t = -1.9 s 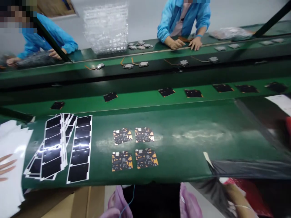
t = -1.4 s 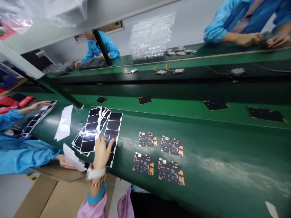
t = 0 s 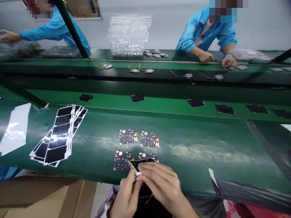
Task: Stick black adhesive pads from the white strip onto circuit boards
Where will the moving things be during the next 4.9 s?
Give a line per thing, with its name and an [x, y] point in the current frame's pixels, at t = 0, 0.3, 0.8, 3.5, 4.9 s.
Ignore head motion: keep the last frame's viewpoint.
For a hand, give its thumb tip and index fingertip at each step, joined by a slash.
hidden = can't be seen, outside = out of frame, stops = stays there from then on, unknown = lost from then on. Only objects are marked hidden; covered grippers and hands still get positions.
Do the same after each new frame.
white strip of black adhesive pads: [142, 173] [147, 172] [142, 174] hidden [118, 156]
black and orange circuit board: [150, 139] [150, 139] [150, 139] [150, 139] [163, 102]
black adhesive pad: [142, 163] [147, 158] [145, 152] [150, 136] [163, 102]
black adhesive pad: [141, 175] [142, 176] [143, 178] hidden [117, 159]
black adhesive pad: [142, 195] [142, 194] [142, 193] hidden [121, 174]
left hand: [138, 183]/[140, 170] [139, 178]/[141, 167] [133, 166]/[134, 155] unknown
right hand: [143, 175]/[138, 171] [157, 154]/[154, 159] [149, 176]/[150, 151] [155, 136]/[158, 140] [156, 110]/[157, 104]

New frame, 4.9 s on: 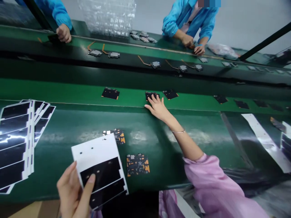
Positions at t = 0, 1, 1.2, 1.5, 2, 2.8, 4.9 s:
white strip of black adhesive pads: [100, 170] [133, 184] [137, 183] [142, 184] [131, 173] [83, 182] hidden
black and orange circuit board: [152, 97] [175, 106] stops
black adhesive pad: [152, 97] [175, 107] stops
black adhesive pad: [100, 171] [136, 202] [141, 196] [140, 192] outside [140, 174] [140, 171]
black adhesive pad: [105, 188] [130, 210] [134, 213] outside [120, 208] [88, 189] hidden
black adhesive pad: [109, 197] hidden hidden hidden hidden [96, 210] hidden
left hand: [97, 173]/[73, 159] [136, 192]/[142, 196] [135, 190]/[138, 178] [131, 185]/[134, 168] [118, 190]/[132, 173] [80, 193]/[77, 176] unknown
right hand: [144, 107]/[146, 99] [140, 189]/[135, 195] [152, 171]/[147, 176] [147, 190]/[143, 176] [143, 177]/[144, 172] [142, 161]/[145, 161] [141, 163]/[146, 162]

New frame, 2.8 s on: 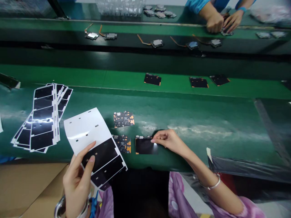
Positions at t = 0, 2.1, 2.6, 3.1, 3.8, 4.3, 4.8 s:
white strip of black adhesive pads: [96, 149] hidden hidden [83, 142] [141, 136] [142, 144] [146, 158]
black and orange circuit board: [146, 144] [146, 144] [146, 144] [163, 75] stops
black and orange circuit board: [124, 119] [124, 119] [124, 119] [121, 119] [155, 119] stops
black adhesive pad: [146, 146] [147, 145] [146, 144] [163, 76] stops
black adhesive pad: [100, 155] hidden hidden [84, 148] [141, 137] [143, 145] [142, 146]
black adhesive pad: [107, 171] hidden hidden [98, 160] [143, 157] [144, 174] [144, 191]
right hand: [150, 140]/[153, 142] [149, 144]/[154, 143] [141, 169]/[142, 147] [125, 119]/[121, 107] [152, 139]/[157, 127] [146, 159]/[140, 159] [146, 164]/[141, 153]

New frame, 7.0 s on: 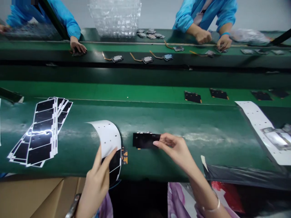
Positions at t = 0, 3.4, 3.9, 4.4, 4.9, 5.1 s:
white strip of black adhesive pads: [110, 148] [75, 170] [118, 157] [124, 142] [121, 143] [116, 145]
black and orange circuit board: [124, 156] [124, 156] [142, 143] stops
black adhesive pad: [146, 140] [182, 97] stops
black adhesive pad: [115, 159] [76, 175] [118, 162] [127, 154] [126, 157] [125, 158]
left hand: [106, 166]/[115, 150] [70, 177]/[51, 166] [108, 162]/[89, 147] [127, 172]/[131, 165] [127, 171]/[132, 168] [127, 171]/[131, 175]
right hand: [153, 142]/[159, 147] [135, 132]/[130, 124] [135, 161]/[132, 150] [126, 171]/[121, 166] [128, 169]/[121, 167] [127, 165]/[123, 169]

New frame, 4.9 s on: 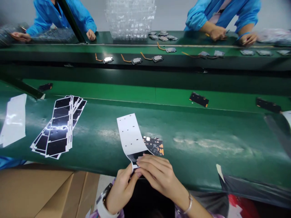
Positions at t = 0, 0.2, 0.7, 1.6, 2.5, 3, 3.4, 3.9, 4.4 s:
white strip of black adhesive pads: [133, 142] [128, 144] [139, 141] [120, 136] [114, 135] [115, 135] [114, 135] [114, 136] [114, 129]
black adhesive pad: [139, 157] [138, 158] [146, 141] [151, 145] [154, 147] stops
left hand: [139, 171]/[143, 169] [139, 171]/[143, 175] [133, 167]/[133, 153] [117, 157]/[121, 146] [113, 156]/[115, 146] [113, 156]/[115, 146] [113, 156]/[115, 146] [112, 157]/[114, 147] [142, 168]/[147, 153]
right hand: [142, 169]/[135, 166] [141, 165]/[137, 168] [156, 153]/[148, 146] [157, 143]/[162, 148] [159, 145]/[163, 149] stops

